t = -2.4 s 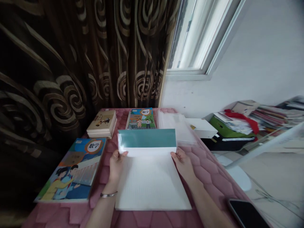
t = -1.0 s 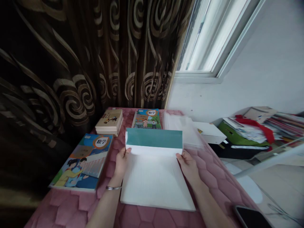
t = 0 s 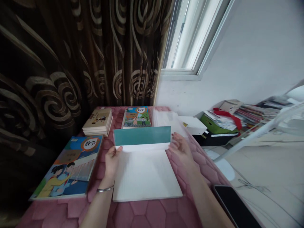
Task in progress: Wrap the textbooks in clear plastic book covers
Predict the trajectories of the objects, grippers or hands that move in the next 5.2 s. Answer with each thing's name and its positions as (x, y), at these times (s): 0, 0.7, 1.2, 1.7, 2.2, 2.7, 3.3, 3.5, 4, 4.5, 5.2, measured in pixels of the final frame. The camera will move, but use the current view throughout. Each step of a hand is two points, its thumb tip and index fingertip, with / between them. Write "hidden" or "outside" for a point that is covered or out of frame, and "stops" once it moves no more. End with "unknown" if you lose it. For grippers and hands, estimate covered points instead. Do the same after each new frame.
green book in a clear plastic cover: (144, 164) (143, 167) (142, 173) (144, 173) (146, 174) (145, 174) (145, 173) (145, 173) (144, 166) (136, 166) (139, 175)
left hand: (123, 147)/(122, 149) (122, 149)/(122, 149) (116, 165)/(121, 164) (107, 175)/(121, 169) (148, 200)/(151, 179) (139, 207)/(140, 187) (128, 200)/(132, 185) (132, 197)/(140, 186) (125, 192)/(125, 176) (144, 166)/(140, 149) (153, 178)/(147, 165)
right hand: (169, 142)/(173, 134) (150, 136)/(152, 139) (162, 176)/(156, 177) (161, 197)/(153, 190) (155, 204)/(149, 189) (166, 210)/(169, 186) (161, 200)/(157, 184) (156, 196)/(151, 183) (156, 175)/(147, 170) (147, 159)/(142, 155) (154, 167)/(149, 168)

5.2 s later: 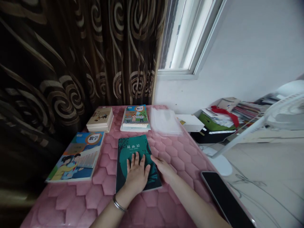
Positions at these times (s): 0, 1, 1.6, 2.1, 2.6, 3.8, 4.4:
green book in a clear plastic cover: (137, 163) (134, 165) (131, 165) (127, 164) (126, 166) stops
left hand: (148, 164)/(144, 155) (152, 170)/(143, 153) (147, 167)/(147, 153) (96, 155)/(95, 146) (96, 166)/(99, 156) (173, 218)/(169, 189) (176, 222)/(169, 191)
right hand: (149, 156)/(146, 157) (149, 163)/(150, 166) (146, 164)/(146, 168) (158, 163)/(158, 163) (157, 164)/(156, 159) (150, 140)/(155, 142) (155, 161)/(160, 165)

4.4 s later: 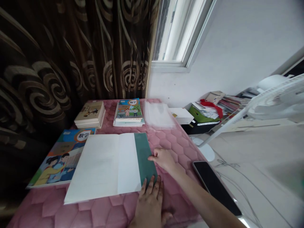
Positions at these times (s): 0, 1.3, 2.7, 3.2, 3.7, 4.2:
left hand: (170, 212)/(164, 183) (161, 175)/(157, 161) (153, 197)/(155, 179) (126, 205)/(128, 184) (129, 203)/(131, 187) (151, 200)/(152, 184)

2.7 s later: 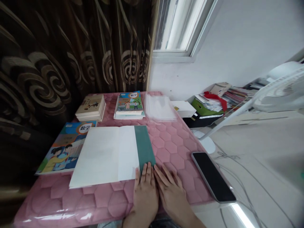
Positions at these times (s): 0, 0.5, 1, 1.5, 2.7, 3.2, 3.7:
left hand: (152, 184)/(153, 168) (126, 190)/(128, 172) (129, 189)/(131, 175) (149, 187)/(151, 172) (160, 185)/(159, 168) (162, 183)/(159, 168) (144, 134)/(145, 128)
right hand: (162, 186)/(151, 172) (158, 184)/(152, 171) (140, 189)/(137, 171) (157, 188)/(155, 172) (144, 125)/(149, 127) (145, 130)/(149, 132) (149, 135)/(145, 131)

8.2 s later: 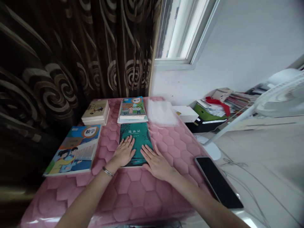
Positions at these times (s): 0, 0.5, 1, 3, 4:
left hand: (133, 149)/(134, 139) (128, 169)/(132, 156) (125, 168)/(129, 164) (125, 152)/(126, 153) (120, 126)/(118, 125)
right hand: (143, 165)/(139, 152) (153, 164)/(147, 156) (149, 165)/(146, 164) (151, 147)/(151, 146) unknown

